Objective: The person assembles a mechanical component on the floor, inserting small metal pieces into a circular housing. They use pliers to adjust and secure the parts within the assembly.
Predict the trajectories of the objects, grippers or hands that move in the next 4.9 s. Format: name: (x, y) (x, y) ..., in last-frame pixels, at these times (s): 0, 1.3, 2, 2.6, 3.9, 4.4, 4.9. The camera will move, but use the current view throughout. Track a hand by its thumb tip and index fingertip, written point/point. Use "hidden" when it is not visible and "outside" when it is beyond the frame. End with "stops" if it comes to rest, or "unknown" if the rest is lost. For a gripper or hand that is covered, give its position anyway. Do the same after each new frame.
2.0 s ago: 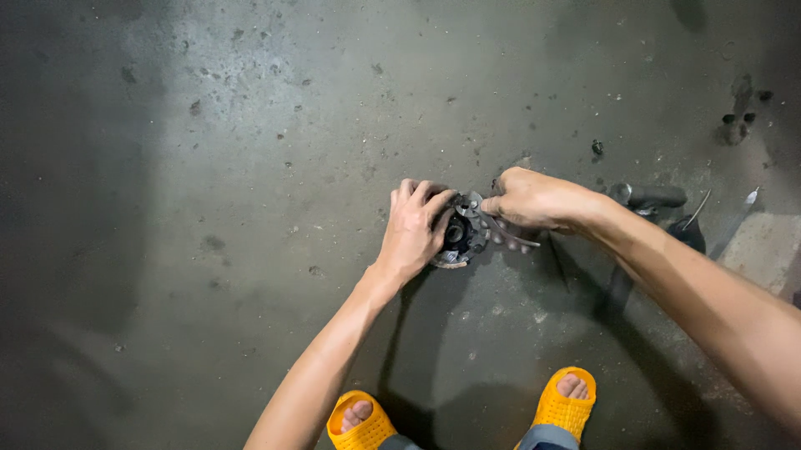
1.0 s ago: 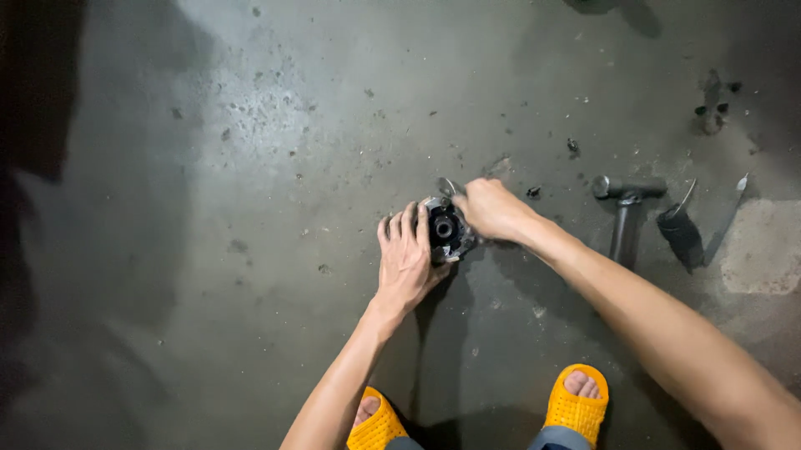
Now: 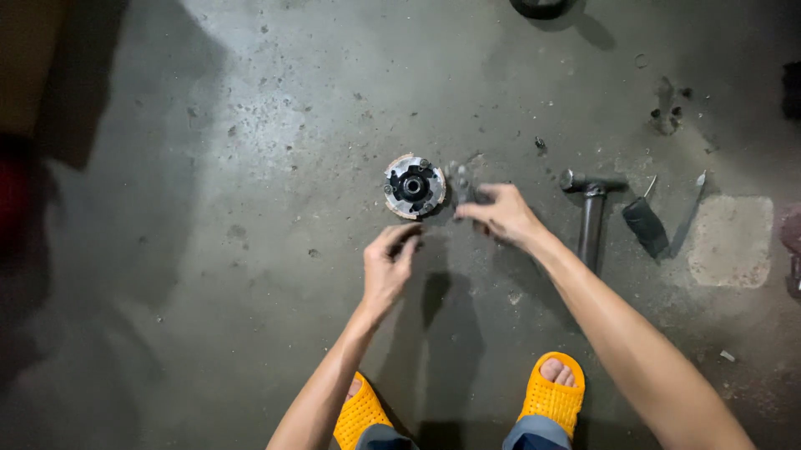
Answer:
round metal clutch assembly: (414, 186) (414, 186) (414, 186) (414, 186) (406, 173) stops
metal slip-joint pliers: (467, 194) (433, 254) (430, 251) (440, 257) (440, 203) (473, 156) (505, 172)
left hand: (417, 240)/(422, 226) (414, 249)/(411, 230) (419, 254)/(419, 235) (410, 241)/(405, 231) (415, 200)/(411, 196) (415, 199)/(413, 192) (418, 199)/(422, 185)
right hand: (456, 214)/(472, 218) (435, 261)/(453, 278) (425, 266)/(448, 279) (439, 262)/(456, 281) (440, 210)/(442, 233) (464, 167)/(469, 170) (497, 190)/(504, 185)

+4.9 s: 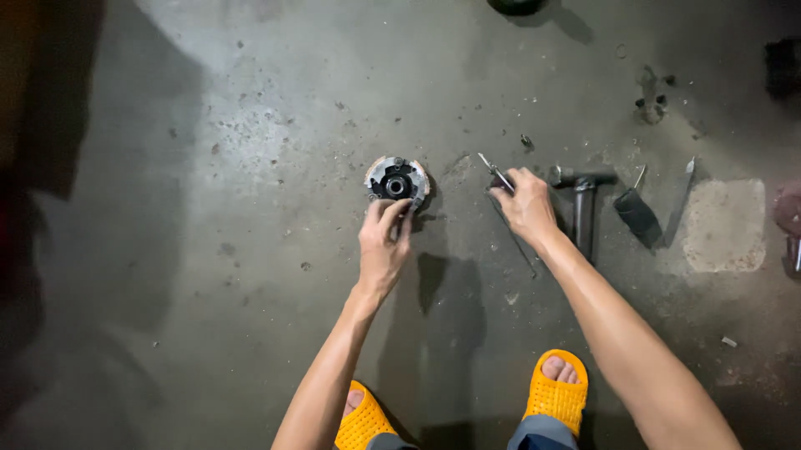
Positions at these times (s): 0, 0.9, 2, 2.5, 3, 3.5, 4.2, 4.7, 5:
round metal clutch assembly: (397, 186) (394, 194) (394, 194) (394, 194) (403, 183) (404, 181) (404, 180) (405, 181) (410, 175)
metal slip-joint pliers: (498, 176) (446, 264) (441, 272) (420, 171) (463, 205) (448, 208) (440, 205) (558, 110) (519, 133)
small dark metal piece: hidden (407, 240) (423, 253) (379, 235) hidden hidden hidden hidden hidden
small dark metal piece: (526, 141) (526, 141) (526, 141) (526, 141) (526, 141) (526, 141) (526, 141) (526, 141) (495, 160)
left hand: (411, 213)/(413, 199) (412, 250)/(405, 232) (427, 262)/(424, 247) (379, 244)/(376, 240) (404, 194)/(400, 191) (412, 201)/(411, 198) (417, 205)/(413, 198) (415, 204)/(416, 196) (415, 203)/(421, 193)
right hand: (491, 195)/(499, 189) (451, 270)/(462, 283) (428, 280)/(449, 295) (418, 187)/(429, 197) (455, 211)/(449, 224) (435, 216)/(443, 234) (440, 203)/(439, 224) (530, 132)/(540, 131) (508, 154)/(519, 151)

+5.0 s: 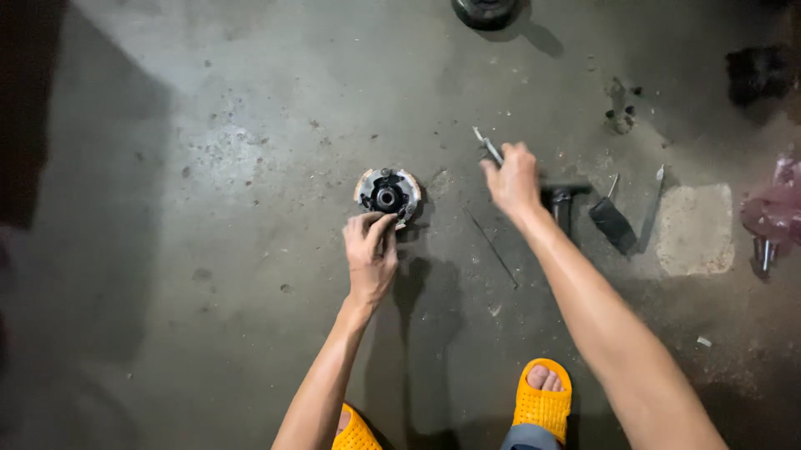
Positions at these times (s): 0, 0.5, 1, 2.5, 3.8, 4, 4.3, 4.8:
metal slip-joint pliers: (491, 149) (417, 221) (415, 253) (410, 262) (438, 224) (434, 224) (416, 222) (490, 159)
small dark metal piece: (470, 177) (426, 207) (384, 235) (378, 233) hidden hidden hidden hidden
left hand: (393, 225)/(398, 215) (400, 240)/(396, 227) (388, 255)/(379, 237) (379, 244)/(372, 233) (399, 219)/(395, 217) (398, 219)/(394, 216) (399, 220)/(396, 215) (409, 246)/(368, 179)
right hand: (481, 170)/(492, 167) (411, 228)/(421, 232) (424, 255)/(428, 273) (413, 266)/(429, 285) (426, 240)/(430, 253) (426, 236)/(430, 256) (417, 233)/(426, 249) (480, 242)/(499, 225)

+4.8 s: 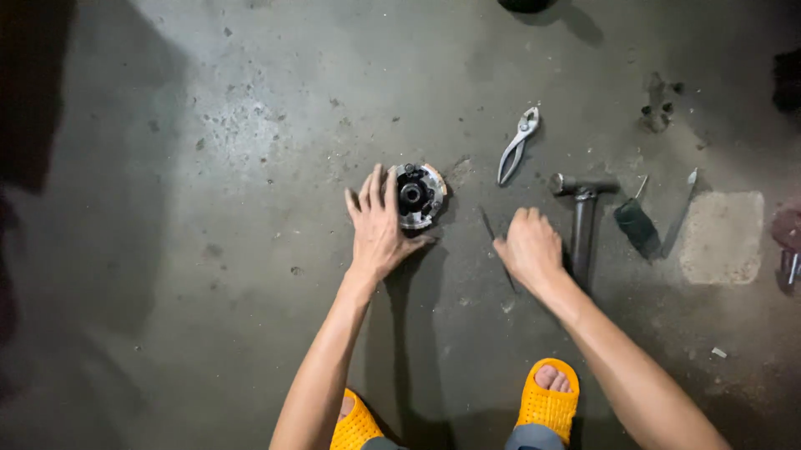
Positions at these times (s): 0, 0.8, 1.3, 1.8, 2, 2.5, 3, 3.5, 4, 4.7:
round metal clutch assembly: (412, 195) (434, 240) (427, 237) (435, 234) (434, 234) (444, 265) (442, 252) (442, 234) (449, 235) (462, 249)
thin metal rod: (497, 246) (477, 229) (432, 232) (429, 243) (425, 243) (435, 240) (446, 236) (457, 233) (450, 243) (447, 255)
left hand: (430, 240)/(395, 168) (395, 254)/(387, 230) (418, 248)/(395, 216) (421, 242)/(408, 226) (420, 241)/(408, 227) (423, 241)/(417, 224) (436, 280)/(433, 219) (453, 288)/(417, 248) (438, 248)/(421, 221) (446, 259)/(432, 242)
right hand: (500, 241)/(521, 225) (484, 229)/(482, 230) (445, 232)/(452, 226) (444, 257)/(447, 254) (444, 256)/(443, 253) (427, 236)/(436, 244) (510, 242)/(513, 228) (480, 230)/(486, 227) (465, 247)/(470, 244) (467, 270)/(464, 266)

